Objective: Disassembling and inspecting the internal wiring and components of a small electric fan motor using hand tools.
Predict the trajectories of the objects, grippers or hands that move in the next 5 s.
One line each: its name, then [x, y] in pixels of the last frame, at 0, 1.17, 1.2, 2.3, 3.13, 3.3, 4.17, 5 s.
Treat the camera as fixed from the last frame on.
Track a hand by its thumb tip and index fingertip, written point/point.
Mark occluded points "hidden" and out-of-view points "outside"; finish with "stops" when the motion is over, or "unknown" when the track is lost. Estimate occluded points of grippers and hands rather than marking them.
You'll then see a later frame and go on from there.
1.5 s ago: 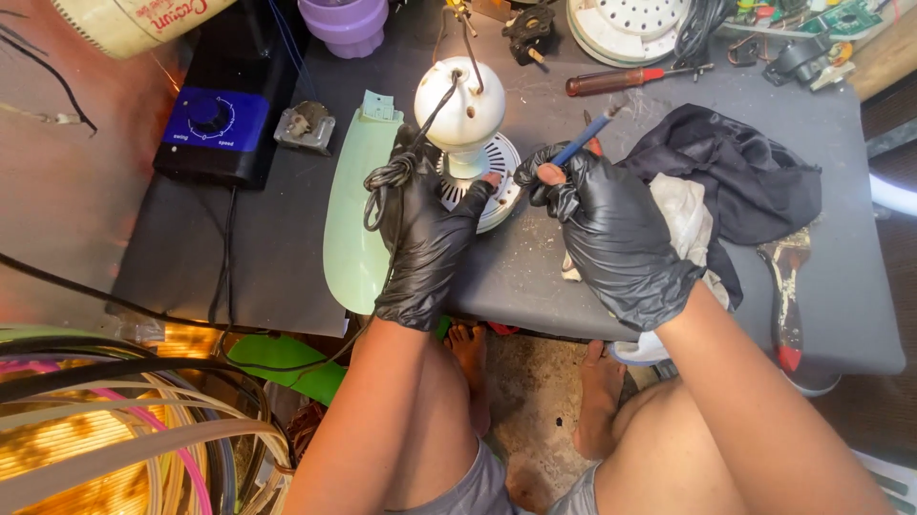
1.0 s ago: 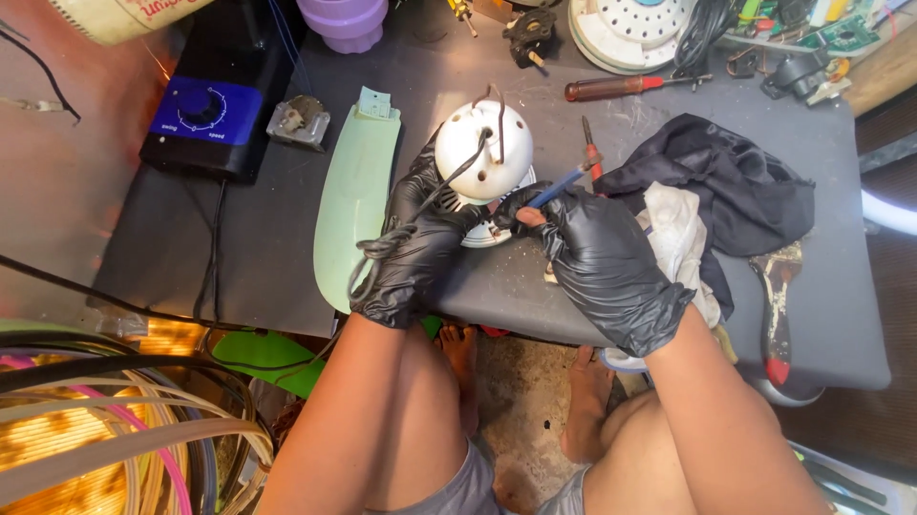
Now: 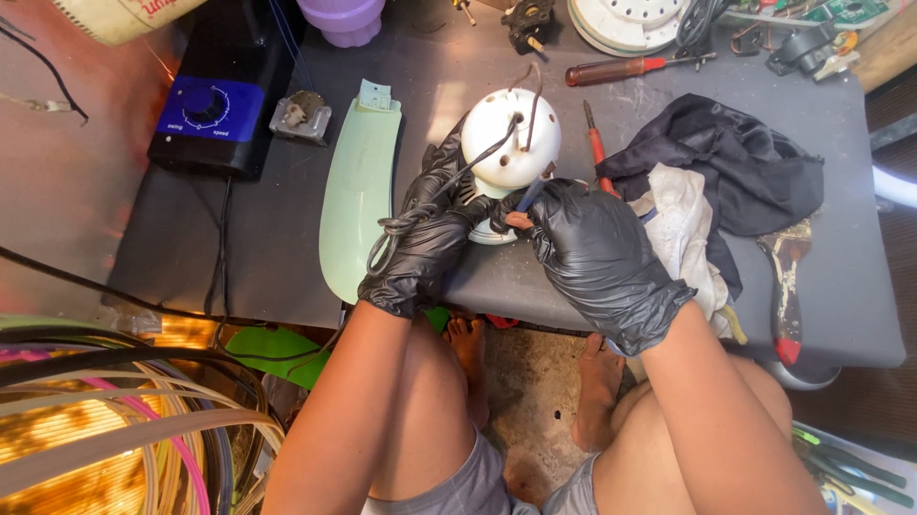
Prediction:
white fan motor assembly with black cord: [507, 157] [505, 160] [506, 161] [513, 156] [516, 140] [509, 141] stops
thin blue-handled tool: [532, 193] [517, 200] [516, 201] hidden [496, 175] [495, 173] [505, 176] [513, 175]
left hand: [491, 192]/[454, 131] [474, 217]/[460, 164] [475, 217]/[464, 169] [518, 207]/[465, 127] [478, 189]/[501, 166] [525, 192]/[515, 160] [515, 198]/[512, 173] [529, 214]/[515, 183]
right hand: [524, 219]/[518, 196] [529, 223]/[503, 201] [523, 223]/[507, 206] [492, 221]/[491, 204] [510, 205]/[491, 190] [496, 215]/[490, 190] [511, 203]/[493, 197] [495, 208]/[487, 204]

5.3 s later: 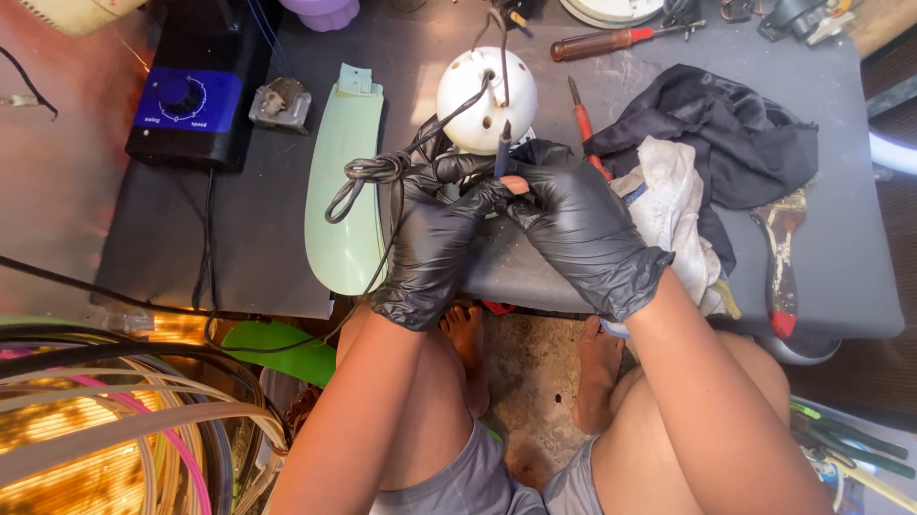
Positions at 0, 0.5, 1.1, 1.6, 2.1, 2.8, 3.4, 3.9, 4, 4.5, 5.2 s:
white fan motor assembly with black cord: [486, 117] [480, 120] [478, 120] [467, 117] [486, 121] [482, 110] [475, 111] [488, 121] [489, 120] stops
thin blue-handled tool: [502, 156] [501, 155] [498, 159] [486, 160] [480, 167] [487, 166] [489, 163] [487, 166] [494, 172] [488, 165] [504, 162]
left hand: [524, 207]/[507, 171] [523, 199]/[503, 156] [516, 210]/[496, 162] [504, 170]/[499, 143] [499, 180]/[499, 162] [511, 193]/[500, 161] [505, 195]/[495, 162] [502, 192]/[491, 158] [499, 198]/[487, 164] [498, 185]/[486, 152] [498, 187]/[487, 153]
right hand: [486, 183]/[476, 171] [486, 177]/[478, 176] [487, 188]/[491, 195] [484, 193]/[477, 187] [473, 185]/[460, 185] [466, 170]/[474, 181] [482, 173]/[488, 183] [475, 180]/[475, 181] [484, 185]/[486, 184] [459, 189]/[453, 175] [486, 189]/[486, 177]

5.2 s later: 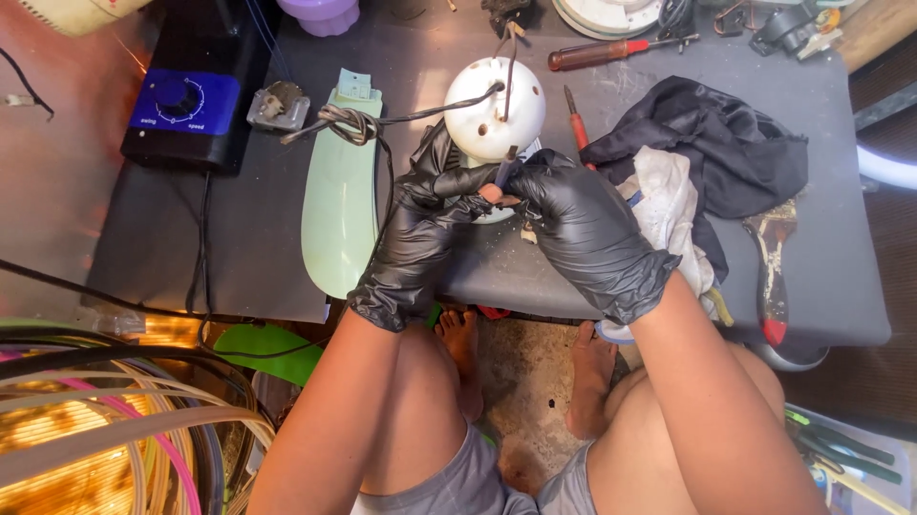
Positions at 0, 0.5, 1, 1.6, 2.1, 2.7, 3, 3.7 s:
thin blue-handled tool: [504, 170] [496, 177] [512, 177] [488, 178] [487, 180] [489, 182] [489, 181] [481, 179]
left hand: [498, 195]/[487, 162] [516, 201]/[485, 136] [532, 199]/[515, 165] [500, 181]/[502, 178] [501, 190]/[495, 177] [499, 208]/[498, 185] [509, 203]/[491, 185] [524, 199]/[480, 162]
right hand: [486, 197]/[487, 185] [493, 199]/[482, 190] [488, 198]/[504, 206] [477, 188]/[480, 194] [480, 195]/[479, 188] [471, 197]/[459, 187] [477, 196]/[475, 190] [491, 189]/[481, 190]

